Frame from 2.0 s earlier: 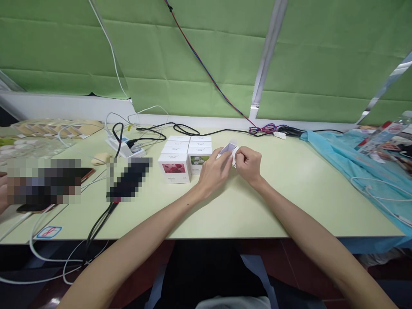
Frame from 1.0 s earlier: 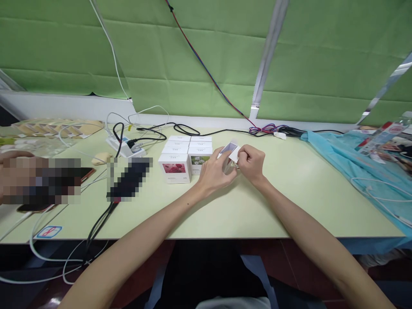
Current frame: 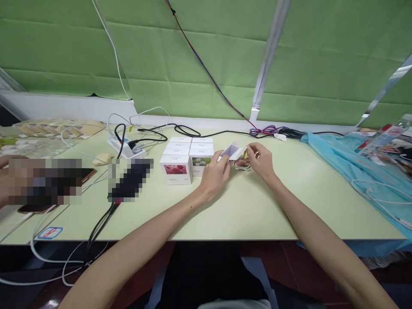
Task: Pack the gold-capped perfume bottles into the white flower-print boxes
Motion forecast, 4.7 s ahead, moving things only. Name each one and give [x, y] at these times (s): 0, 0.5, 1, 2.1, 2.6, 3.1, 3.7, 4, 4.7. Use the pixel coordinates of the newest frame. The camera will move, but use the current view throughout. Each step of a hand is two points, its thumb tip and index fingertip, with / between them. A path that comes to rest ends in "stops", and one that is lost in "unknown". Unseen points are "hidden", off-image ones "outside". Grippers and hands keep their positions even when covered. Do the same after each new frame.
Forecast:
white box with red flower print: [230, 158] [230, 158] [232, 159] [236, 165] [236, 165] [236, 163] [236, 164] [237, 163] [240, 164]
round gold-capped perfume bottle: [243, 162] [243, 162] [243, 162] [248, 159] [249, 156] [249, 156] [248, 156] [248, 155] [247, 152]
left hand: [230, 162]/[232, 162] [228, 162]/[232, 161] [228, 161]/[232, 161] [227, 164]/[240, 155] [226, 165]/[241, 158] [240, 165]/[242, 156] [235, 165]/[241, 155] [235, 164]/[235, 151] [238, 167]/[235, 150]
right hand: [248, 148]/[246, 150] [239, 155]/[243, 159] [239, 162]/[242, 159] [247, 158]/[246, 153] [245, 157]/[246, 153] [245, 159]/[245, 154] [246, 158]/[246, 154] stops

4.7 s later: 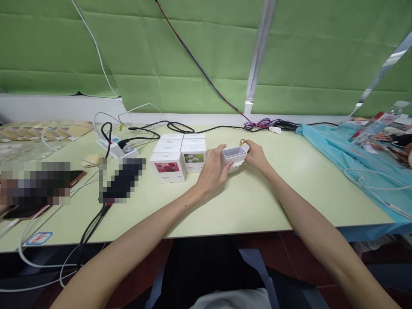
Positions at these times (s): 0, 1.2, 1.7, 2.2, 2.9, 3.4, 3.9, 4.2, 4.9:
white box with red flower print: [233, 160] [231, 170] [232, 172] [232, 175] stops
round gold-capped perfume bottle: [241, 147] [237, 151] [238, 152] [238, 152] [240, 150] [238, 151] [237, 152] stops
left hand: [231, 163]/[227, 146] [226, 155]/[225, 143] [228, 156]/[228, 148] [228, 158]/[226, 149] [229, 158]/[227, 154] [229, 157]/[229, 157] [230, 157]/[228, 157] [228, 157]/[226, 157] [228, 157]/[227, 151]
right hand: [242, 155]/[240, 149] [235, 150]/[239, 149] [235, 150]/[239, 149] [235, 145]/[240, 148] [238, 138]/[244, 141] [236, 139]/[245, 139] [235, 141]/[243, 139] [234, 142]/[242, 140] [231, 145]/[238, 143]

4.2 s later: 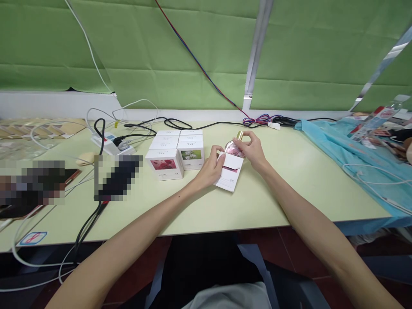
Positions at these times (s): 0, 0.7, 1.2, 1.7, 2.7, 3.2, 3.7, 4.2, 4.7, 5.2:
right hand: [231, 138]/[240, 137] [228, 141]/[236, 140] [227, 142]/[236, 140] [228, 141]/[235, 141] [235, 138]/[235, 145] [235, 138]/[235, 145] stops

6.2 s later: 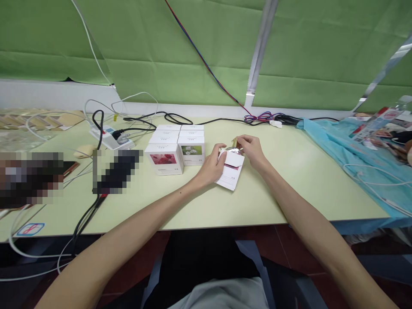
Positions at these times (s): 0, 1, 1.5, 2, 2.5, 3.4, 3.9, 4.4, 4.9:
right hand: [236, 140]/[234, 144] [235, 142]/[233, 147] [235, 144]/[233, 148] [233, 145]/[232, 148] [231, 147]/[232, 150] [228, 150]/[229, 151] stops

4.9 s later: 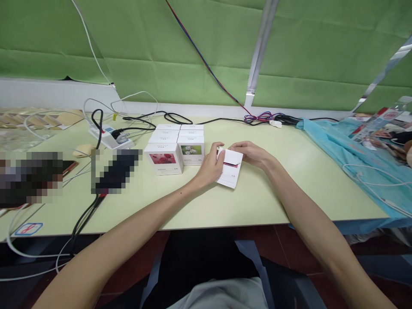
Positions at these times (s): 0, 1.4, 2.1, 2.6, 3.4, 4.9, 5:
white box with red flower print: [230, 169] [229, 165] [228, 155] stops
left hand: [225, 151]/[225, 146] [221, 148]/[220, 139] [227, 152]/[224, 138] [228, 152]/[220, 137] [229, 152]/[222, 136] [228, 152]/[231, 148] [228, 151]/[231, 148]
right hand: [229, 151]/[229, 153] [229, 157]/[226, 142] [230, 154]/[230, 141] [228, 153]/[227, 143] [229, 153]/[227, 141] [230, 147]/[228, 138] [230, 147]/[229, 137]

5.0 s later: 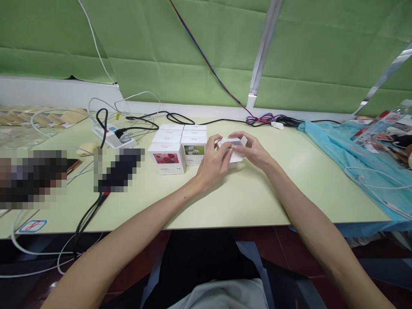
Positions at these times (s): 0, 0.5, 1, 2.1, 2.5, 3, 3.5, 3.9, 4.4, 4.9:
left hand: [231, 152]/[234, 148] [231, 153]/[234, 147] [233, 153]/[230, 146] [233, 153]/[229, 136] [232, 153]/[232, 143] [232, 153]/[232, 146] [232, 153]/[233, 144] [232, 152]/[229, 143] [232, 152]/[230, 147] [239, 161]/[231, 147]
right hand: [233, 147]/[231, 138] [234, 147]/[232, 129] [234, 144]/[232, 133] [237, 137]/[234, 141] [238, 135]/[233, 142] [234, 140]/[233, 142] [235, 139]/[233, 141] [249, 124]/[237, 137] [242, 130]/[237, 137] [236, 136]/[235, 139]

